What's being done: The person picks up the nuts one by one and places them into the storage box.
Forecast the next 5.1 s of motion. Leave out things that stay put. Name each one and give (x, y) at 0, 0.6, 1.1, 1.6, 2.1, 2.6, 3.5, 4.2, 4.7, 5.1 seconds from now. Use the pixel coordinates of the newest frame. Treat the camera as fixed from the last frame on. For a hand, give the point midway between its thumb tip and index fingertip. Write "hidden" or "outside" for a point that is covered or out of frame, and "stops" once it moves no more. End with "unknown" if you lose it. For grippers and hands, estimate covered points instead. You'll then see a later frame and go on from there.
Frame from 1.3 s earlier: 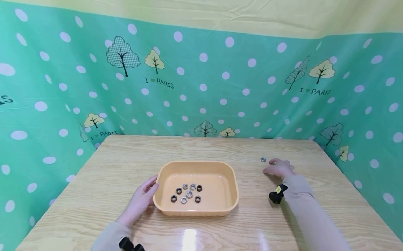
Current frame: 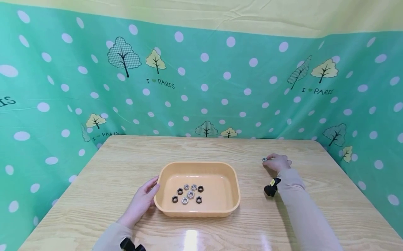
silver hex nut: (264, 160) (263, 160) (263, 161) (264, 161) (264, 160) (264, 161) (254, 159) (245, 157) (239, 157) (236, 157)
right hand: (265, 163) (264, 164) (264, 165) (265, 164) (264, 164) (264, 164) (254, 161) (244, 159) (238, 159) (234, 160)

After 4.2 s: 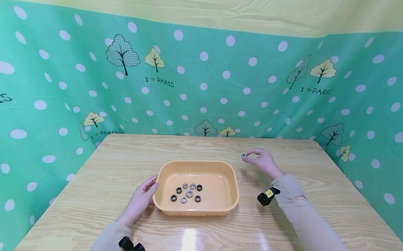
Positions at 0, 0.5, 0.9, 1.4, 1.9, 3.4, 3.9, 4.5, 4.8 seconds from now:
silver hex nut: (244, 156) (238, 156) (235, 156) (231, 155) (226, 154) (201, 159) (199, 168) (199, 174) (199, 178)
right hand: (243, 158) (237, 158) (233, 159) (229, 158) (223, 156) (198, 162) (196, 171) (196, 178) (197, 182)

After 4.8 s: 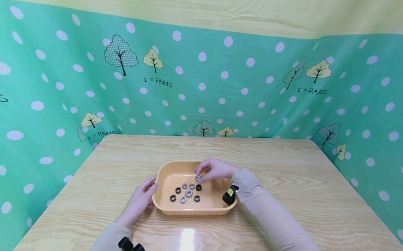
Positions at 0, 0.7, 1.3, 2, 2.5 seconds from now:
silver hex nut: (198, 178) (203, 185) (205, 185) stops
right hand: (196, 182) (201, 189) (204, 189) stops

